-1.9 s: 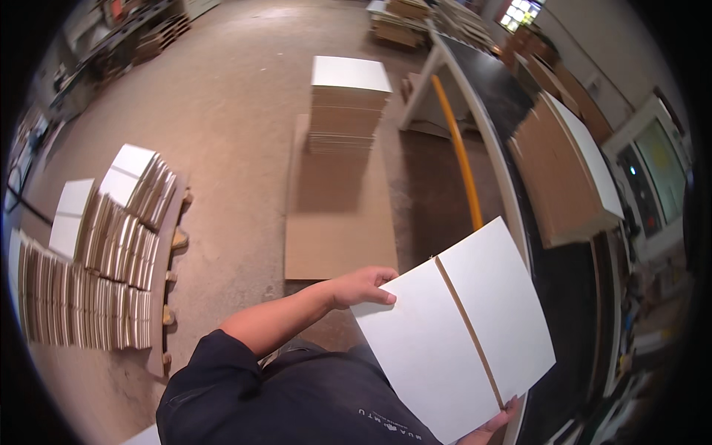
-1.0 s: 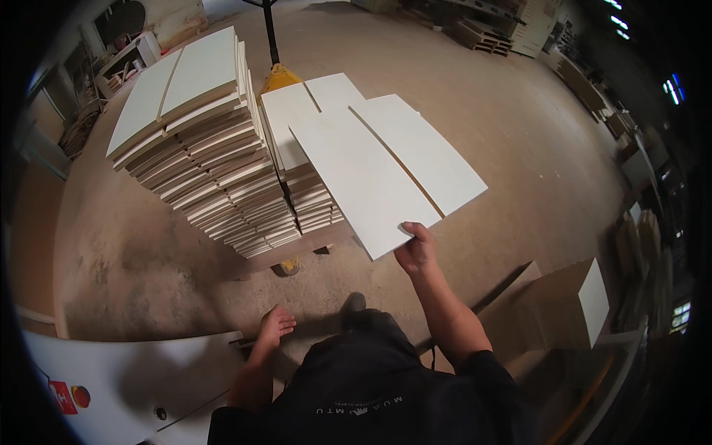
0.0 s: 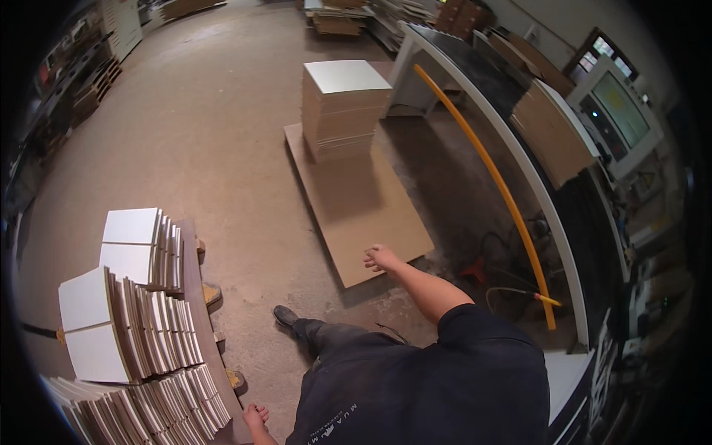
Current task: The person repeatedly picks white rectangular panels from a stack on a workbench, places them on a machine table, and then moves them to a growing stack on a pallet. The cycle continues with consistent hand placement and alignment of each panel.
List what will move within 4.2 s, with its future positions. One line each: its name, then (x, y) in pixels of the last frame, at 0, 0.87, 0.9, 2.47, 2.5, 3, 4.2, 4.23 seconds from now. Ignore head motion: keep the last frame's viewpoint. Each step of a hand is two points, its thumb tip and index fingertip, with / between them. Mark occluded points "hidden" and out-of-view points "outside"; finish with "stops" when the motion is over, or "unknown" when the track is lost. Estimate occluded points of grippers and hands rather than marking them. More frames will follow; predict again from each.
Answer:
white rectangular panel: (568, 117) (568, 117) (568, 117) (610, 162) (614, 169) (634, 277) (613, 375) (614, 374)
left hand: (250, 403)/(255, 404) (477, 145)/(472, 149) (495, 131)/(488, 134) (594, 114)/(592, 116) (599, 118)/(598, 123) (624, 256)/(622, 256) (584, 275)/(586, 272) (584, 276)/(586, 273)
right hand: (367, 253)/(364, 258) (571, 231)/(567, 223) (577, 227)/(573, 219) (614, 238)/(615, 227) (616, 246)/(617, 234) (621, 332)/(622, 326) (593, 391)/(596, 391) (594, 390)/(597, 390)

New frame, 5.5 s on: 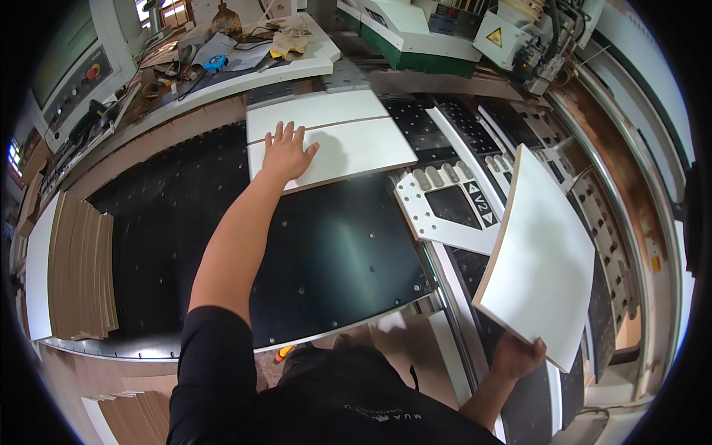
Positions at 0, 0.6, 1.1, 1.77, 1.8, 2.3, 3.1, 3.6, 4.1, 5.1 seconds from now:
white grooved panel: (328, 132) (262, 184) (188, 288) (173, 303) (172, 303) (177, 299) (177, 297) (171, 291) (151, 296) (159, 290)
white rectangular panel: (542, 258) (479, 218) (317, 159) (298, 148) (298, 150) (303, 148) (322, 138) (335, 133) (340, 129) hidden
left hand: (315, 147)/(299, 128) (267, 208)/(248, 184) (191, 318)/(173, 288) (186, 335)/(170, 303) (186, 335)/(170, 303) (184, 334)/(169, 303) (183, 329)/(169, 299) (182, 317)/(166, 286) (183, 284)/(167, 259) (199, 283)/(184, 259)
right hand: (536, 343)/(542, 314) (510, 304)/(508, 270) (326, 197)/(312, 184) (308, 173)/(306, 195) (309, 175)/(308, 201) (276, 187)/(281, 165) (311, 167)/(325, 145) (334, 157)/(345, 137) (343, 148)/(353, 127) unknown

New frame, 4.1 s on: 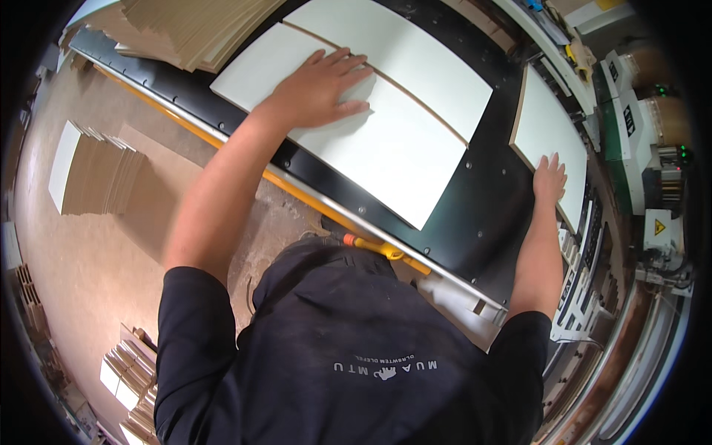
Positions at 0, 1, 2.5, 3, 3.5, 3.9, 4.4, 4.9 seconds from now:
white grooved panel: (367, 87) (375, 91) (398, 201) (203, 355) (122, 370) (112, 392) (126, 437) outside
left hand: (359, 104)/(367, 67) (380, 122)/(384, 85) (367, 237)/(369, 225) (234, 370)/(240, 348) (153, 383)/(151, 370) (174, 416)/(175, 409) (184, 423)/(183, 417) (159, 426)/(159, 421)

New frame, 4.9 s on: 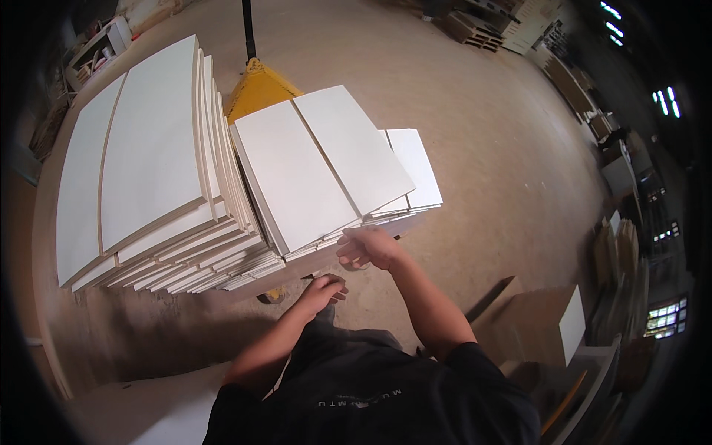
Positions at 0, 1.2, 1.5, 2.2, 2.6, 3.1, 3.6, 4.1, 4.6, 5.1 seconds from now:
left hand: (341, 282)/(344, 283) (391, 342)/(389, 339) (435, 393)/(430, 391) outside outside outside unknown
right hand: (345, 234)/(341, 243) (402, 402)/(401, 396) outside outside unknown

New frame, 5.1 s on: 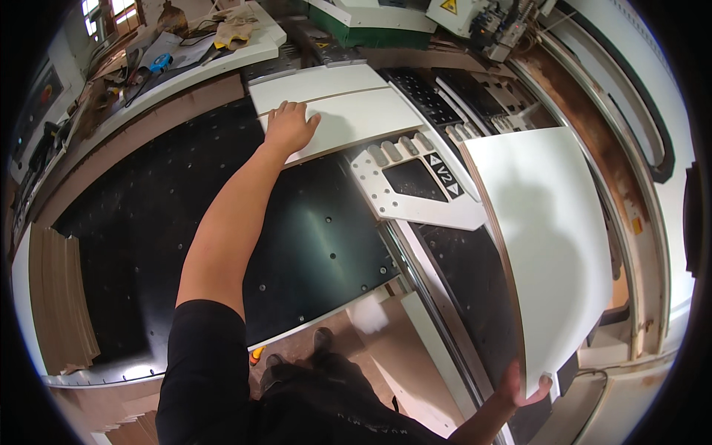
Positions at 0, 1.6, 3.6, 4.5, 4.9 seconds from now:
white rectangular panel: (334, 106) (165, 320) (162, 322) (172, 324) (174, 323)
white rectangular panel: (547, 245) (256, 162) (278, 122) (290, 104) (282, 109)
left hand: (317, 118)/(303, 108) (137, 344)/(128, 312) (136, 343)/(127, 313) (117, 311)/(109, 301) (118, 305)/(105, 293)
right hand: (545, 378)/(547, 353) (346, 195)/(325, 176) (222, 168)/(225, 143) (237, 134)/(240, 123) (233, 141)/(236, 129)

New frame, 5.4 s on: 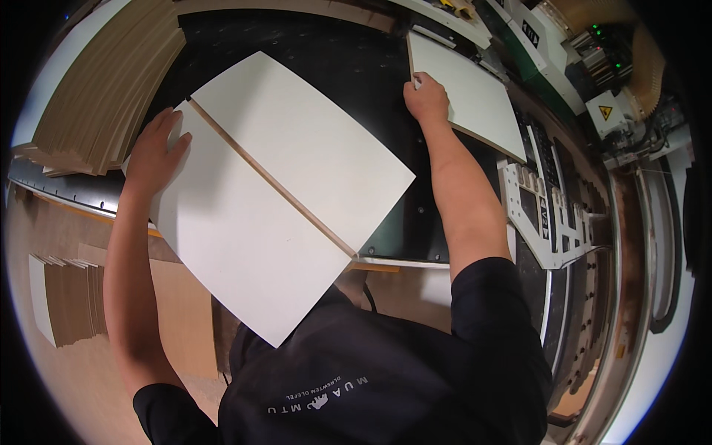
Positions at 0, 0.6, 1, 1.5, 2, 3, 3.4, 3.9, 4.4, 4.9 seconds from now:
white rectangular panel: (278, 191) (269, 184) (303, 199) (268, 356) outside hidden hidden hidden hidden hidden
white rectangular panel: (469, 95) (478, 95) (540, 137) hidden hidden hidden hidden hidden hidden hidden
left hand: (183, 136)/(177, 112) (187, 139)/(178, 113) (225, 157)/(207, 128) (197, 307)/(166, 278) outside outside outside outside outside (201, 397)/(203, 396)
right hand: (411, 83)/(417, 75) (409, 102)/(414, 88) (397, 288)/(376, 289) (404, 350)/(367, 314) outside/(181, 435) unknown

